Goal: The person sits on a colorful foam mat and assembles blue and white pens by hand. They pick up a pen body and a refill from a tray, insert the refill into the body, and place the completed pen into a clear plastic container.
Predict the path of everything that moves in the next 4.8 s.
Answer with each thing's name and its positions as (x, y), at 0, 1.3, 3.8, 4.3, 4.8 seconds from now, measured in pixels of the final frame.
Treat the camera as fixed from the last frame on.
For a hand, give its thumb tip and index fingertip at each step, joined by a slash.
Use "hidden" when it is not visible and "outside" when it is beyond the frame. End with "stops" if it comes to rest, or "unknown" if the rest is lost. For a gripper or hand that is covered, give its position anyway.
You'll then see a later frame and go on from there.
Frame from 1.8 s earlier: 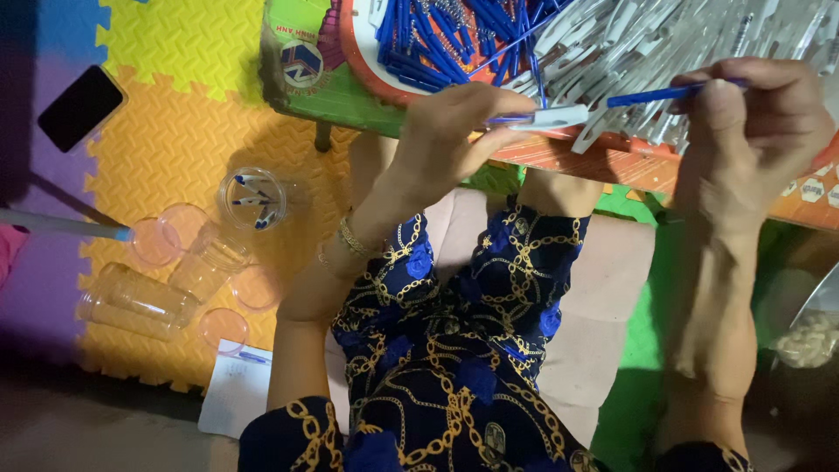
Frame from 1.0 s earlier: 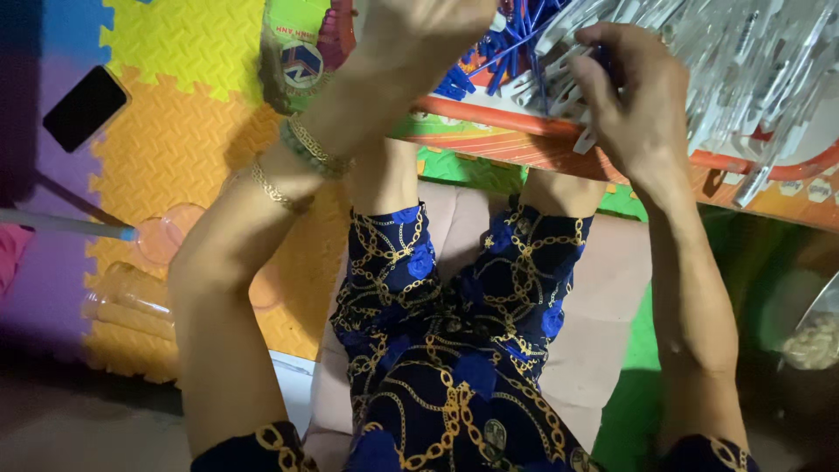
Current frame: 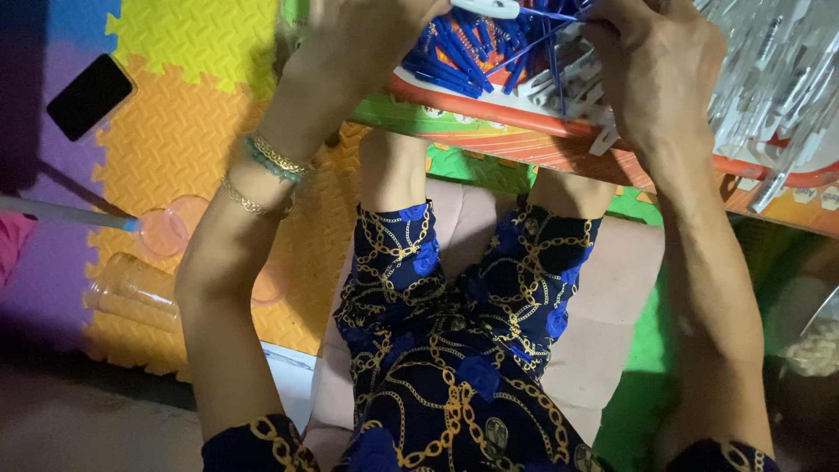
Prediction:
blue pen plunger tube: hidden hidden (681, 42) (675, 45) (704, 54)
thin blue ink refill: (551, 14) (563, 48) (606, 22) (613, 32) (631, 37)
left hand: (416, 0)/(422, 17) (528, 31)/(507, 28) unknown
right hand: (595, 16)/(594, 15) (592, 61)/(593, 55) (638, 20)/(653, 20) (645, 25)/(647, 29) (673, 41)/(671, 44)

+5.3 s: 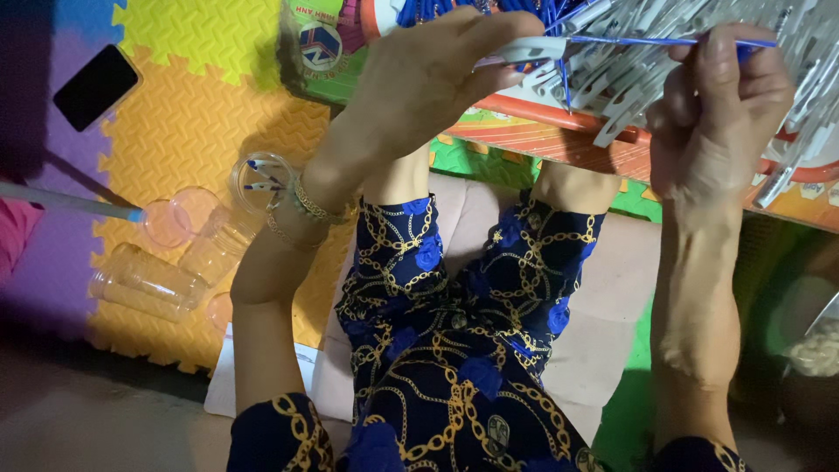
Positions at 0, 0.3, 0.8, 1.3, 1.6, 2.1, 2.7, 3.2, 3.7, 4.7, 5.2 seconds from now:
clear pen barrel with white clip: (522, 51) (558, 95) (602, 73) (541, 57) (543, 73) (538, 85) (550, 129) (552, 137) (554, 126) (562, 136) (563, 140)
blue pen plunger tube: (745, 54) (705, 69) (670, 71) (740, 71) (786, 71) (783, 70) (633, 136) (643, 130) (645, 122) (656, 122) (628, 129)
thin blue ink refill: (669, 42) (645, 65) (666, 60) (693, 59) (706, 62) (703, 66) (612, 124) hidden hidden hidden hidden
left hand: (517, 66)/(524, 36) (550, 100)/(567, 71) (590, 98)/(609, 64) (524, 80)/(555, 40) (533, 90)/(559, 54) (531, 102)/(558, 71) (537, 133)/(569, 116) (549, 147)/(572, 123) (547, 137)/(566, 114) (571, 151)/(593, 117) (558, 158)/(565, 134)
right hand: (715, 39)/(706, 49) (663, 51)/(669, 56) (640, 64)/(640, 70) (743, 53)/(732, 68) (757, 52)/(749, 69) (750, 51)/(750, 58) (583, 140)/(599, 110) (630, 132)/(646, 106) (678, 100)/(654, 107) (689, 111)/(677, 100) (636, 122)/(654, 109)

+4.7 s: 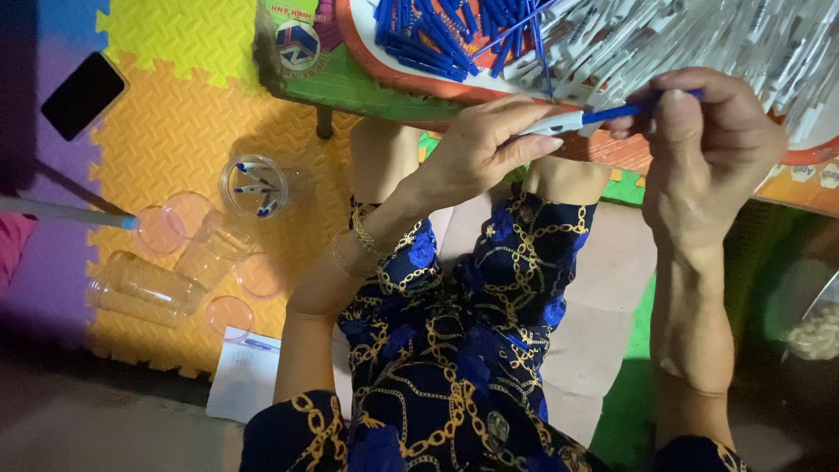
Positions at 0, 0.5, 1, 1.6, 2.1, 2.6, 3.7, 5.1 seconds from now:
clear pen barrel with white clip: (544, 126) (544, 130) (552, 124) (492, 134) (186, 181) hidden hidden hidden
blue pen plunger tube: (637, 108) (609, 116) (603, 114) (522, 122) (146, 187) hidden hidden hidden
thin blue ink refill: hidden hidden hidden hidden hidden hidden (541, 25) (559, 39)
left hand: (553, 141)/(574, 105) (540, 148)/(546, 124) (546, 144)/(547, 114) (478, 151)/(485, 123) (186, 172)/(178, 178) (218, 158)/(189, 152) (508, 62)/(517, 36) outside
right hand: (669, 95)/(657, 85) (618, 109)/(635, 95) (623, 117)/(621, 101) (585, 130)/(596, 98) (553, 48)/(550, 50) (507, 28)/(531, 27) (555, 4)/outside (583, 65)/(575, 61)

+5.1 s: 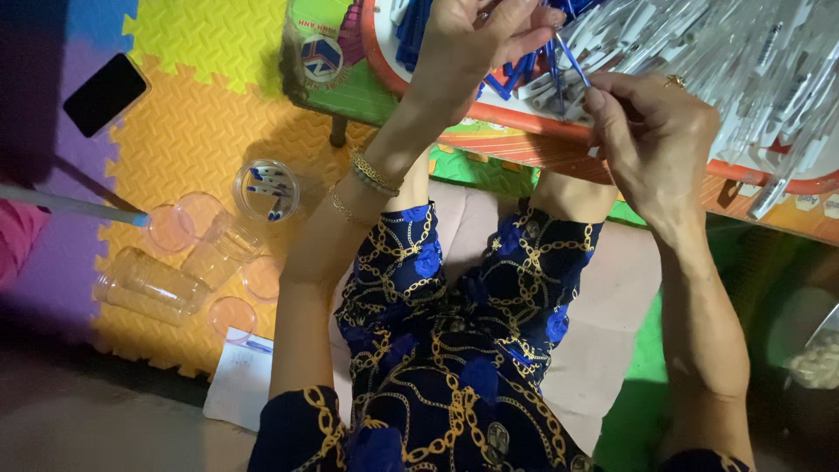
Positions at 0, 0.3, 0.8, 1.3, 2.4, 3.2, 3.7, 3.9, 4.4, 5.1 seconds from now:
clear pen barrel with white clip: (617, 121) (617, 121) (617, 121) (617, 121) (574, 116) (562, 146) (437, 81) (431, 90) (451, 117) (493, 139)
thin blue ink refill: (574, 63) (575, 63) (582, 76) (609, 102) (609, 29) (633, 61) (436, 59) hidden hidden hidden
blue pen plunger tube: hidden hidden hidden hidden hidden hidden hidden hidden (500, 52) (556, 135)
left hand: outside outside (557, 56)/(571, 44) (563, 90)/(535, 94) (598, 68)/(590, 84) (596, 107)/(604, 106) (435, 85)/(443, 62) (426, 103)/(430, 73) (450, 125)/(463, 100) (516, 152)/(520, 124)
right hand: (597, 88)/(588, 83) (599, 90)/(590, 90) (596, 92)/(599, 81) (685, 80)/(697, 57) (563, 134)/(583, 107) (567, 127)/(607, 117) (539, 93)/(542, 90) (497, 78)/(506, 73) (521, 76)/(510, 56) (578, 142)/(576, 120)

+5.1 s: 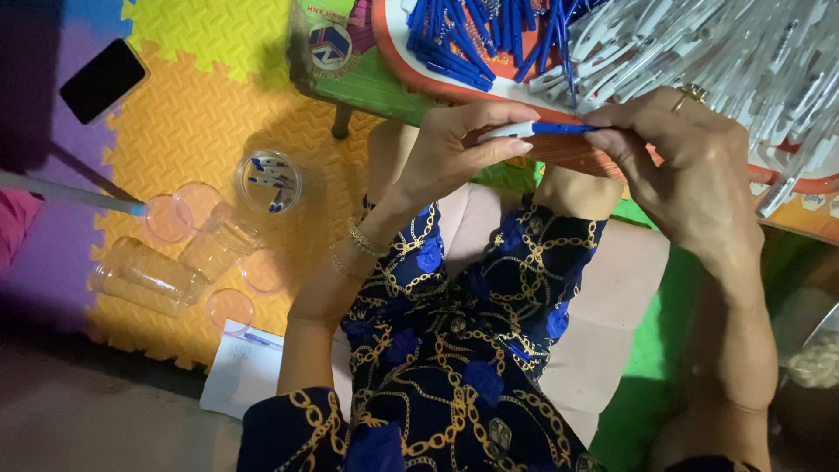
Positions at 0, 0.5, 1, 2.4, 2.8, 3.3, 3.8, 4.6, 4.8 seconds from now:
clear pen barrel with white clip: (505, 132) (512, 143) (498, 138) (521, 151) (530, 148) (533, 151) (544, 143) (545, 152) (544, 156)
blue pen plunger tube: (570, 128) (590, 123) (574, 156) (590, 143) (601, 140) (587, 143) (588, 143) stops
left hand: (527, 146)/(533, 118) (535, 155)/(541, 130) (542, 145)/(542, 139) (532, 165)/(553, 133) (526, 163)/(539, 135) (526, 161)/(540, 145) (534, 158)/(547, 132) (522, 167)/(543, 144) (525, 170)/(542, 146)
right hand: (592, 137)/(591, 114) (602, 117)/(597, 109) (549, 168)/(558, 133) (612, 137)/(612, 131) (622, 133)/(641, 124) (606, 138)/(618, 134) (589, 155)/(595, 136) (594, 144)/(606, 136) (593, 150)/(599, 145)

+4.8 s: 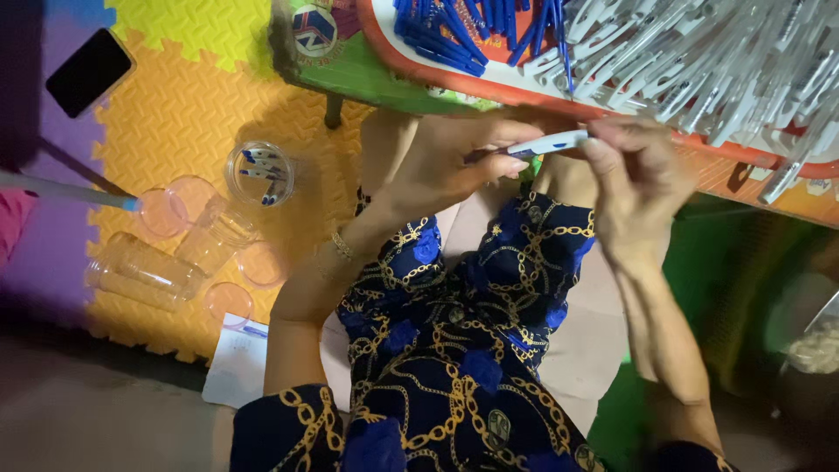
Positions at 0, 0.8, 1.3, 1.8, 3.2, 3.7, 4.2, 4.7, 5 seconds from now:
clear pen barrel with white clip: (543, 144) (549, 149) (549, 140) (550, 149) (550, 159) (529, 162) (254, 145) (210, 179) (222, 180)
blue pen plunger tube: (594, 133) (604, 147) (599, 146) (594, 144) (598, 161) (405, 148) (244, 137) (194, 174) (205, 173)
left hand: (523, 159)/(541, 133) (527, 156)/(545, 139) (533, 156)/(549, 124) (529, 161)/(549, 133) (530, 167)/(548, 149) (530, 176)/(551, 150) (278, 148)/(263, 130) (223, 167)/(191, 159) (240, 173)/(219, 183)
right hand: (595, 137)/(602, 131) (633, 134)/(632, 146) (590, 157)/(599, 123) (598, 145)/(601, 135) (620, 158)/(618, 167) (561, 176)/(559, 159) (616, 155)/(608, 153) (624, 28)/(613, 27) (628, 35)/(601, 11)

